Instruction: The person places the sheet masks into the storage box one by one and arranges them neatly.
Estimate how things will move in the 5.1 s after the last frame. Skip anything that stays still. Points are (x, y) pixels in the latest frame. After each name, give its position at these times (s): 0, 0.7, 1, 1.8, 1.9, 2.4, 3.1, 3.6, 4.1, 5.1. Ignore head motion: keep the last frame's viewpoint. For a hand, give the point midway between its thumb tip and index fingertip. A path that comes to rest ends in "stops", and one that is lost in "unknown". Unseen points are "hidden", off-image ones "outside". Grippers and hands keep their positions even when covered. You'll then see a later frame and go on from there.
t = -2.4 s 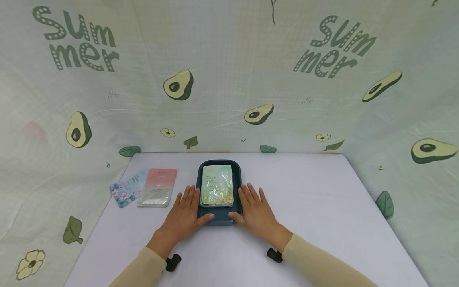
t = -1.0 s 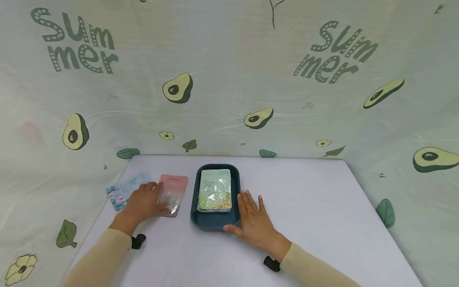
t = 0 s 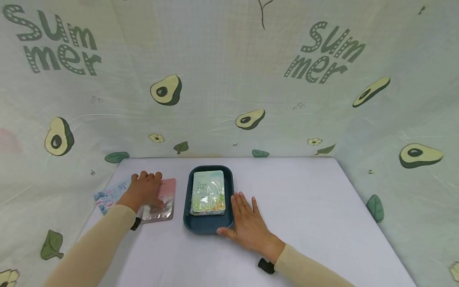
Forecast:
pink and silver sheet mask packet: (160, 199) (161, 200) (161, 200) (169, 194) (172, 189) (173, 190) (176, 190) (169, 184) (168, 181) (206, 188)
left hand: (160, 194) (160, 195) (162, 195) (164, 180) (164, 177) (166, 170) (171, 180) (161, 178) (159, 173) (197, 182)

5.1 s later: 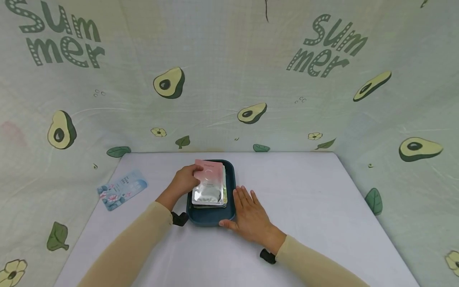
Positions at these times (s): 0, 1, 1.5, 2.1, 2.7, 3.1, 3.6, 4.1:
blue floral sheet mask packet: (122, 190) (122, 190) (124, 187) (136, 189) (165, 193) (163, 194) (162, 195) (162, 188)
left hand: (200, 176) (186, 168) (137, 185) (139, 198) (167, 208) (163, 190) (162, 192) (157, 183)

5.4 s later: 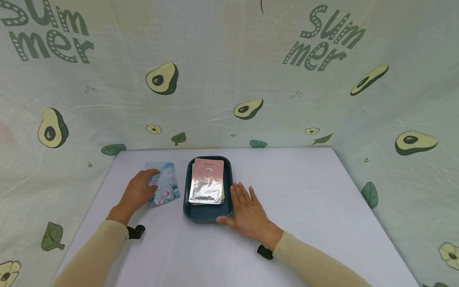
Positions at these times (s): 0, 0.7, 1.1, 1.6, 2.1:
blue floral sheet mask packet: (163, 183) (159, 177) (171, 173) (205, 175) (205, 178)
left hand: (154, 181) (150, 172) (164, 167) (199, 169) (197, 172)

